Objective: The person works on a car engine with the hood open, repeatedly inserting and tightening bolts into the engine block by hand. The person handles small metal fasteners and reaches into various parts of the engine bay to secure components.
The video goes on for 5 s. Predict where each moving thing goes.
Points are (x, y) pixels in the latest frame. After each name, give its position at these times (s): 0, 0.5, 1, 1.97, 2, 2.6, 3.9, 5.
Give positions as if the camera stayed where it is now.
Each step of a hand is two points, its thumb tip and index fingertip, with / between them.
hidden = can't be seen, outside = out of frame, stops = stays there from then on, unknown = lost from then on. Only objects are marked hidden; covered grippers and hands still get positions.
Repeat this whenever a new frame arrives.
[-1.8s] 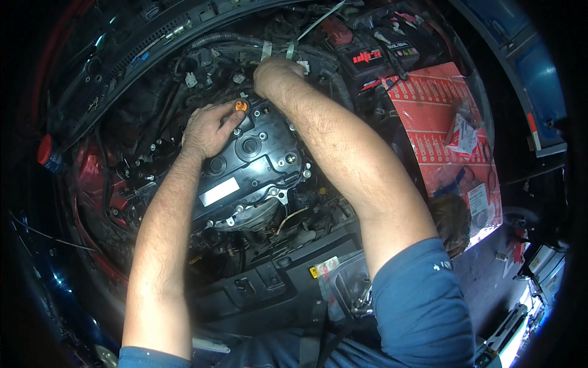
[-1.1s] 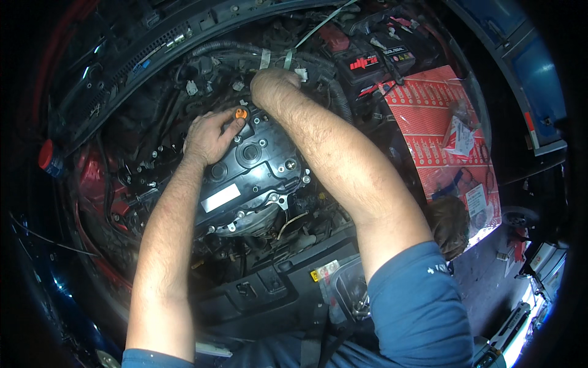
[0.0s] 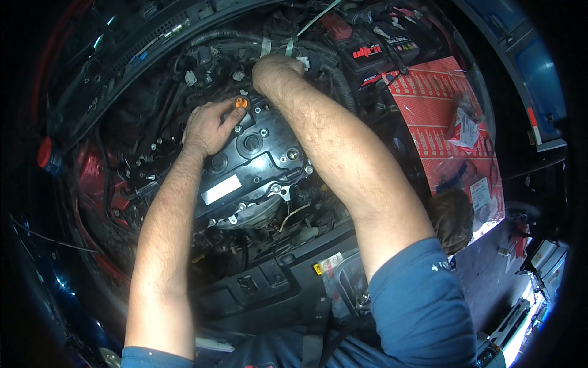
chrome socket: hidden hidden hidden (394, 276) (394, 276) hidden (268, 155) (273, 166)
left hand: (243, 110)/(235, 99) (241, 108)/(231, 101) (242, 110)/(234, 100) (222, 104)/(224, 91) (221, 111)/(222, 95) (358, 326)/(374, 320) (270, 174)/(270, 160) (276, 180)/(273, 170)
right hand: (268, 86)/(272, 77) (270, 85)/(273, 78) (272, 84)/(273, 78) (394, 265)/(402, 254) (393, 280)/(400, 268) (397, 331)/(393, 321) (375, 266)/(380, 248) (288, 196)/(290, 164)

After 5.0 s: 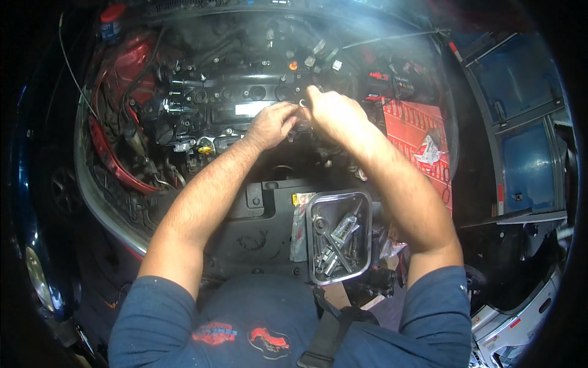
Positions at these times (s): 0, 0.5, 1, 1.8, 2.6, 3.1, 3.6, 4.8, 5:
metal ratchet wrench: (334, 245) (325, 230) (341, 201) (318, 102) (306, 108) (303, 98) (304, 109) (304, 101) (300, 107)
chrome socket: (303, 103) (309, 108) (315, 113) (317, 118) hidden hidden hidden hidden hidden
left hand: (295, 118)/(296, 111) (330, 106)/(316, 118) (328, 114)/(316, 119) (324, 127)/(322, 124) (324, 122)/(320, 120) (327, 121)/(319, 117) (322, 124)/(314, 109) (318, 124)/(311, 114) (308, 123)/(303, 113)
right hand: (309, 117)/(318, 102) (328, 243)/(334, 226) (339, 204)/(340, 192) (323, 108)/(313, 103) (310, 125)/(318, 108) (314, 107)/(316, 105) (317, 111)/(318, 102) (313, 119)/(321, 110) (317, 117)/(317, 106)

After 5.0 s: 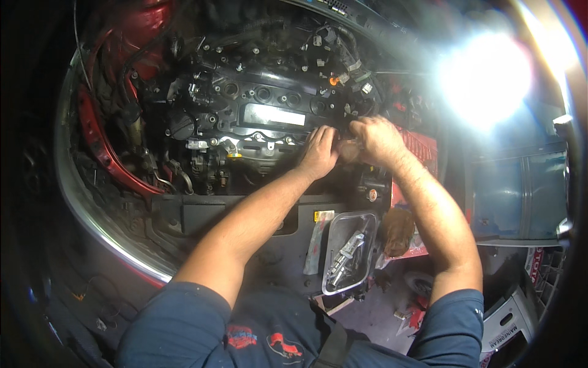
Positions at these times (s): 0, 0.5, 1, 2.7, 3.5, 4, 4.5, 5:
metal ratchet wrench: (353, 134) (372, 83) (306, 45) (328, 49) (323, 49) stops
left hand: (337, 142)/(336, 133) (334, 101)/(334, 93) (300, 57)/(297, 54) (322, 63)/(318, 58) (324, 65)/(322, 60) (320, 62)/(318, 54) (320, 49)/(315, 47) (323, 63)/(315, 51)
right hand: (354, 142)/(355, 130) (347, 93)/(359, 84) (311, 49)/(308, 41) (338, 53)/(331, 48) (332, 52)/(327, 44) (334, 52)/(326, 42) (322, 48)/(324, 48) (328, 49)/(330, 47)

